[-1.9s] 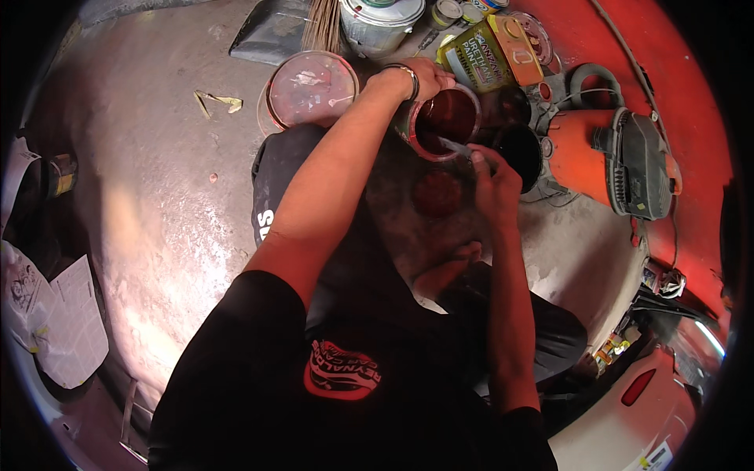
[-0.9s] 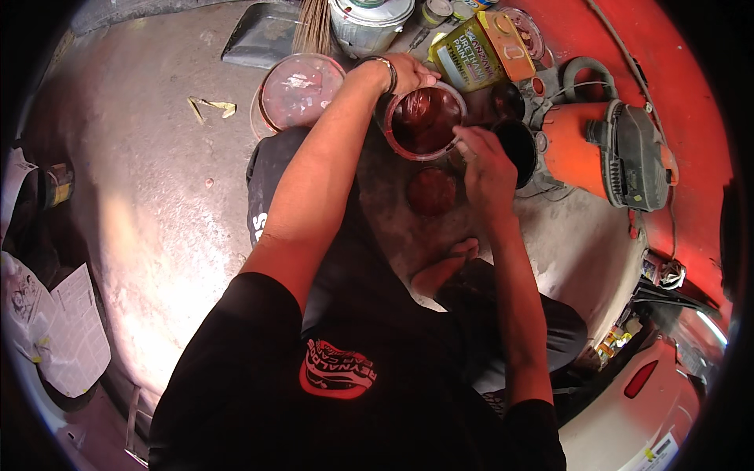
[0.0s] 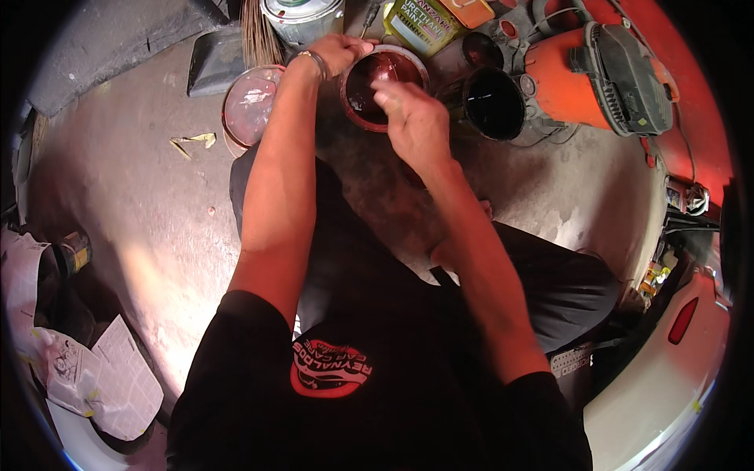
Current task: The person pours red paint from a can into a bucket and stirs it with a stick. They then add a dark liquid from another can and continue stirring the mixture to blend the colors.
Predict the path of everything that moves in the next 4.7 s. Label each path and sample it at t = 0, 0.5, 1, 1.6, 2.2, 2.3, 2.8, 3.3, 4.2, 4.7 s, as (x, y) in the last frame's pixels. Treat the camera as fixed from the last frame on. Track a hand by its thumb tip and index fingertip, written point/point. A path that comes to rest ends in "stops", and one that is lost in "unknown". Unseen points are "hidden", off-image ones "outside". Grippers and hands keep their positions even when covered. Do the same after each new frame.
open can of red paint: (384, 89) (388, 89) (393, 94) (389, 78) (389, 79) (389, 78) (397, 77) (393, 79) (381, 84) (383, 92)
flat metal stirring stick: (384, 81) (389, 82) (389, 91) (407, 106) stops
left hand: (375, 47)/(372, 48) (382, 47)/(380, 47) (392, 51)/(387, 51) (368, 43)/(362, 45) (370, 44)/(366, 45) (371, 44)/(368, 44) (370, 42)/(363, 48) (373, 41)/(361, 48) (364, 46)/(357, 53) (363, 55)/(362, 53)
right hand: (388, 97)/(385, 87) (411, 109)/(395, 97) (411, 112)/(397, 101) (448, 113)/(465, 91) outside (517, 469)/(494, 461) (567, 460)/(528, 420) outside (535, 466)/(447, 459) outside/(432, 470)

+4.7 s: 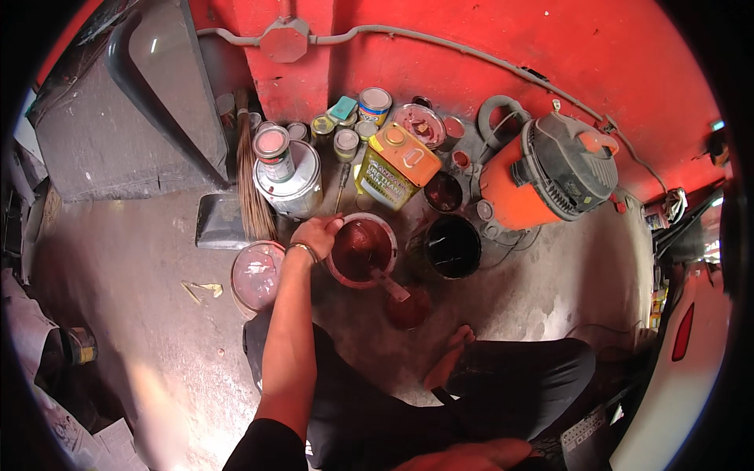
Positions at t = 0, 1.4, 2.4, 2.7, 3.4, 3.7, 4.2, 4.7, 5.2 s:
open can of red paint: (360, 251) (372, 252) (375, 251) (375, 250) (376, 250) (373, 248) (375, 248) (376, 252) (377, 254)
flat metal stirring stick: (379, 276) (374, 279) (381, 276) (380, 277) (391, 269) (421, 258) (430, 253) (388, 254) (379, 283)
left hand: (340, 219)/(339, 215) (358, 221)/(353, 215) (365, 221)/(357, 213) (365, 221)/(357, 214) (367, 221)/(358, 214) (365, 215)/(357, 212) (364, 216)/(355, 215) (370, 221)/(363, 214) (368, 224)/(364, 217)
right hand: outside (395, 301)/(395, 293) (399, 268)/(396, 260) (406, 277)/(404, 267) (427, 261)/(425, 261) (492, 259)/(480, 257) (498, 252)/(487, 252) (417, 262)/(410, 253) (406, 280)/(404, 273)

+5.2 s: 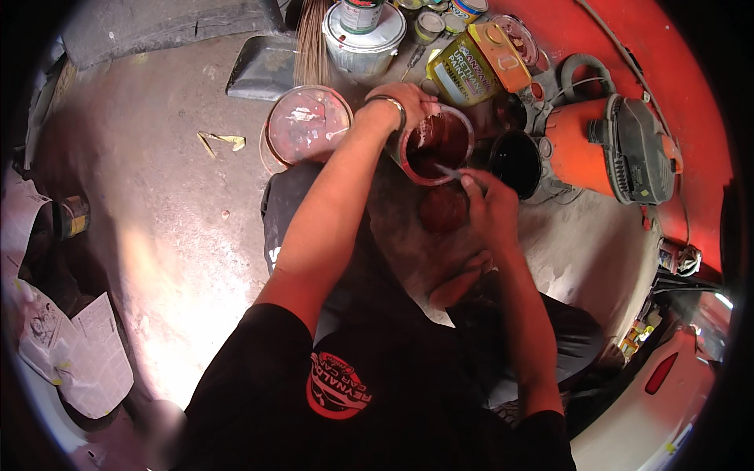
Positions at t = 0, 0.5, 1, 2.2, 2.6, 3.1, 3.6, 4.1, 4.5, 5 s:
open can of red paint: (434, 145) (411, 142) (420, 141) (426, 136) (428, 137) (436, 139) (437, 142) stops
flat metal stirring stick: (445, 170) (430, 152) (426, 159) (426, 138) (427, 161) (449, 160) (451, 157) (455, 160) (460, 152) (448, 168)
left hand: (437, 110)/(430, 103) (416, 101)/(420, 97) (423, 99)/(423, 96) (428, 98)/(416, 93) (434, 102)/(421, 96) (434, 104)/(422, 95) (435, 111)/(422, 98) (438, 113)/(424, 100) stops
right hand: (465, 180)/(464, 172) (432, 176)/(431, 163) (433, 180)/(431, 170) (432, 154)/(429, 147) (439, 167)/(434, 158) (470, 164)/(468, 156) (475, 162)/(474, 156) stops

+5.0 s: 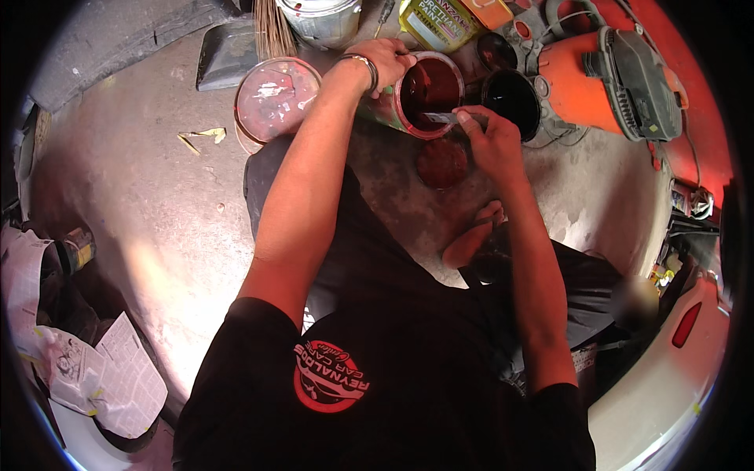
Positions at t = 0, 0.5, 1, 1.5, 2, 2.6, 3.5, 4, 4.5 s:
open can of red paint: (424, 95) (424, 92) (419, 91) (416, 89) (417, 88) (417, 88) (403, 84) (412, 80) (416, 81)
flat metal stirring stick: (437, 118) (446, 111) (454, 116) (477, 131) (484, 120) (470, 131) (469, 78) (458, 82) (470, 73)
left hand: (416, 61)/(402, 57) (412, 57)/(400, 56) (410, 53)/(403, 49) (403, 51)/(396, 44) (407, 49)/(397, 42) (404, 50)/(396, 44) (363, 61)/(360, 63) (369, 82)/(365, 69) (378, 75)/(367, 54)
right hand: (465, 111)/(464, 105) (480, 106)/(477, 106) (493, 153)/(491, 156) (516, 175)/(522, 186) (542, 156)/(539, 151) (520, 187)/(515, 165) (526, 101)/(526, 97) (494, 93)/(494, 87) (496, 60)/(498, 58)

